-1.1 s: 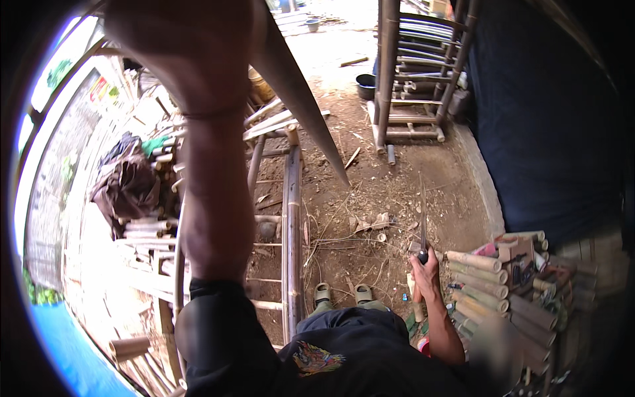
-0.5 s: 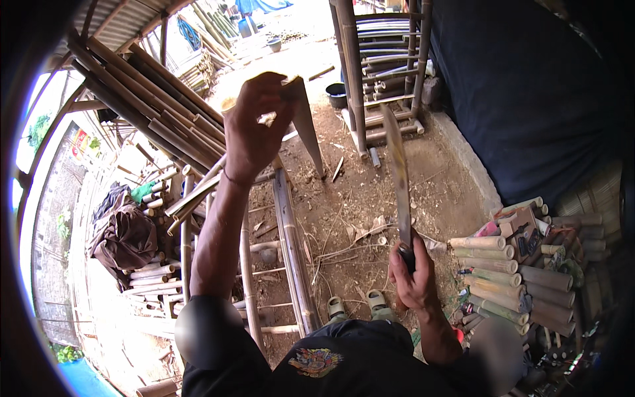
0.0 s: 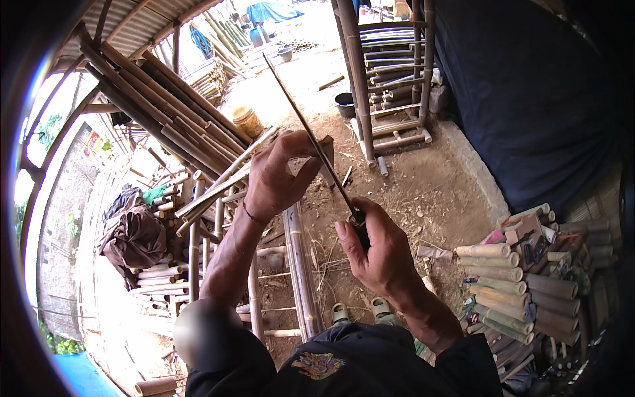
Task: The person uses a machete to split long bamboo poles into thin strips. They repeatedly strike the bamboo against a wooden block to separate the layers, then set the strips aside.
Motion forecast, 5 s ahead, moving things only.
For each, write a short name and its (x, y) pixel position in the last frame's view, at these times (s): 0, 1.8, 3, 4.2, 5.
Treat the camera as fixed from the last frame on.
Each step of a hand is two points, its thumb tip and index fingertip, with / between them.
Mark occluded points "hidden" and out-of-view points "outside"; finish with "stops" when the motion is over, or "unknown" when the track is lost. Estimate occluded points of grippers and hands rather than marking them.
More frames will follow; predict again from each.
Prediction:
machete: (322, 156) (327, 111) (308, 193) (357, 279) (370, 306)
long bamboo strip: (327, 159) (302, 76) (221, 99) (314, 179) (333, 239)
thin split bamboo strip: hidden (293, 81) (205, 114) (302, 185) (313, 230)
left hand: (318, 158)/(311, 137) outside/(289, 4) (217, 115)/(204, 103) (328, 210)/(325, 205) (333, 240)/(330, 242)
right hand: (341, 228)/(351, 204) (316, 146)/(336, 148) (306, 206)/(316, 209) (357, 292)/(361, 293) (361, 315)/(364, 318)

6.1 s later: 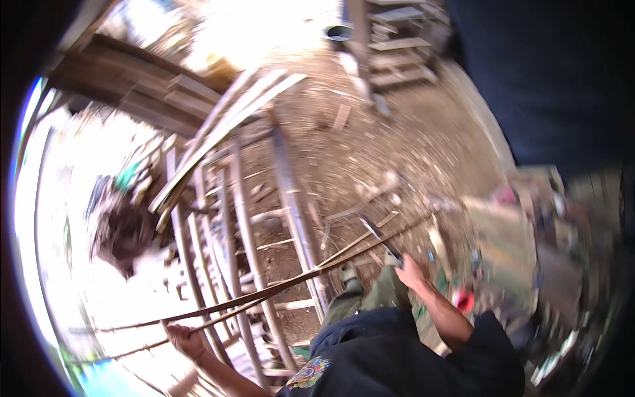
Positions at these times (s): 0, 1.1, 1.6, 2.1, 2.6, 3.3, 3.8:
machete: (382, 239) (453, 243) (463, 217) (430, 174) (374, 176) (404, 193) (374, 184)
long bamboo strip: (263, 294) (242, 206) (304, 102) (362, 110) (405, 155) (408, 142) (381, 140)
left hand: (169, 326)/(164, 318) (253, 186)/(254, 178) (268, 85)/(260, 73) (232, 60)/(285, 86) (358, 230)/(372, 194) (388, 65)/(383, 123) (358, 132)/(362, 138)
right hand: (394, 267)/(402, 262) (446, 250)/(449, 251) (455, 223)/(459, 224) (437, 205)/(438, 193) (403, 224)/(408, 217) (411, 216)/(412, 214) (386, 196)/(390, 197)

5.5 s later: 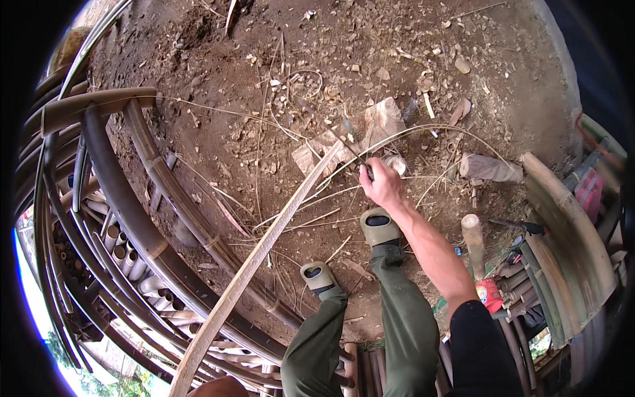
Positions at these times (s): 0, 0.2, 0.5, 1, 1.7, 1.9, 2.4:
machete: (357, 157) (354, 137) (383, 280) hidden hidden hidden hidden
long bamboo strip: hidden (224, 281) outside hidden hidden hidden hidden
right hand: (363, 169)/(371, 171) (361, 167)/(366, 168) (349, 328)/(345, 317) unknown

